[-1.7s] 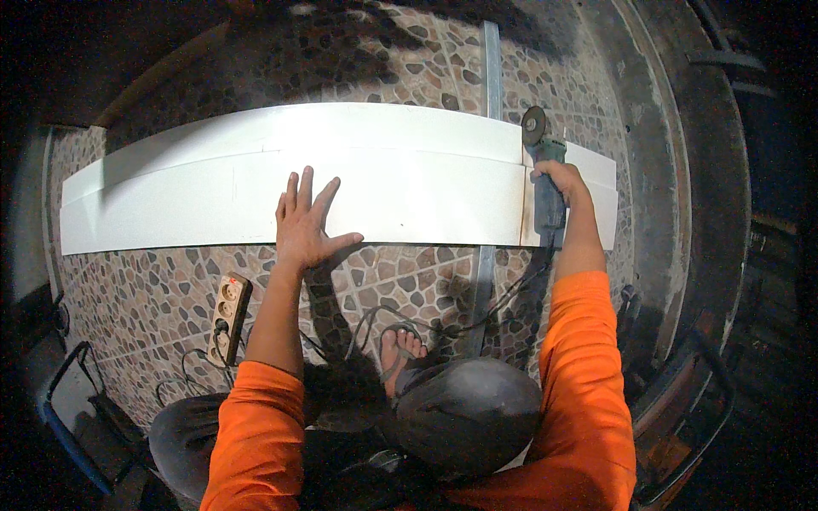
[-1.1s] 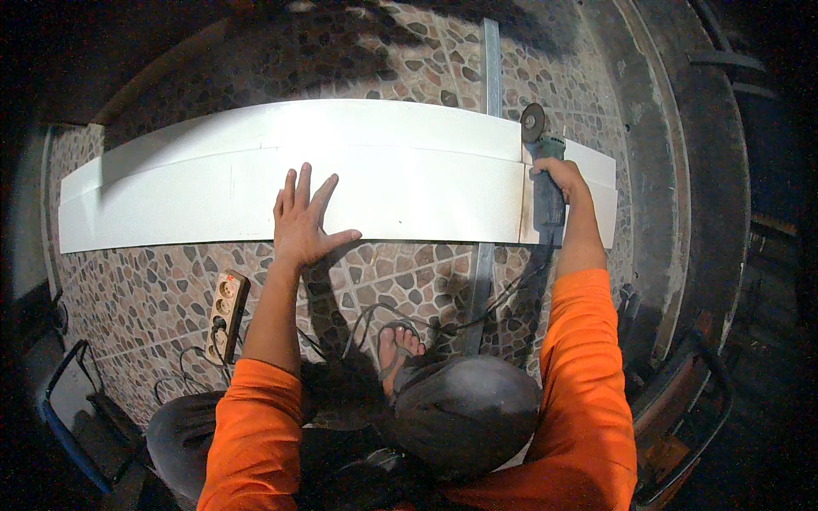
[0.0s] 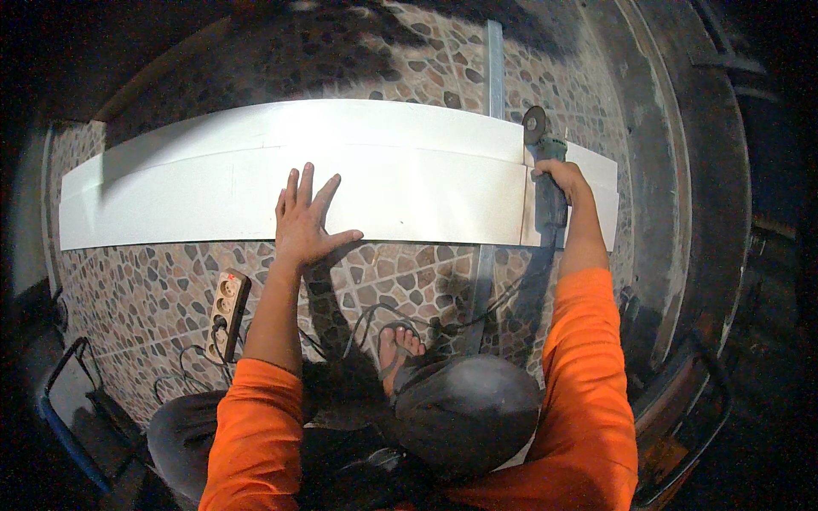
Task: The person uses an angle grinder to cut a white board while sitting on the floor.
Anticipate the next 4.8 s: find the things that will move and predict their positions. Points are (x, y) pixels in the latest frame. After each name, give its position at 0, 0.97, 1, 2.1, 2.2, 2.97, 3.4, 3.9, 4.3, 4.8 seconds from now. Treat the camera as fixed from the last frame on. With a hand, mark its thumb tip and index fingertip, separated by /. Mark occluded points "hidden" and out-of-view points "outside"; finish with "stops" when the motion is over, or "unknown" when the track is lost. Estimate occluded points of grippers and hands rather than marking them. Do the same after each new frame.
right hand: (539, 170)/(546, 175) (539, 176)/(547, 179) (539, 176)/(547, 180) (537, 176)/(544, 180) (537, 176)/(543, 179) (537, 183)/(542, 186) (536, 182)/(542, 186) (537, 183)/(543, 185) (538, 187)/(545, 191) (538, 187)/(546, 193)

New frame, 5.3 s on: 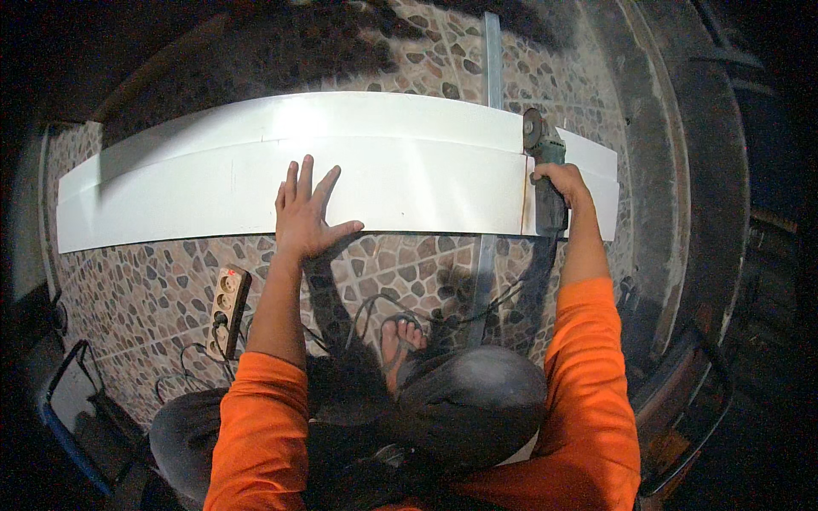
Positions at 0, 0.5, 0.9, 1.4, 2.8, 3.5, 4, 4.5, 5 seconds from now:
green angle grinder: (547, 166) (552, 173) (552, 182) (553, 182) (552, 184) stops
right hand: (540, 177)/(547, 180) (542, 182)/(546, 188) (543, 192)/(545, 196) (543, 191)/(546, 196) (541, 195)/(544, 198) (538, 194)/(545, 198) (538, 197)/(545, 201) stops

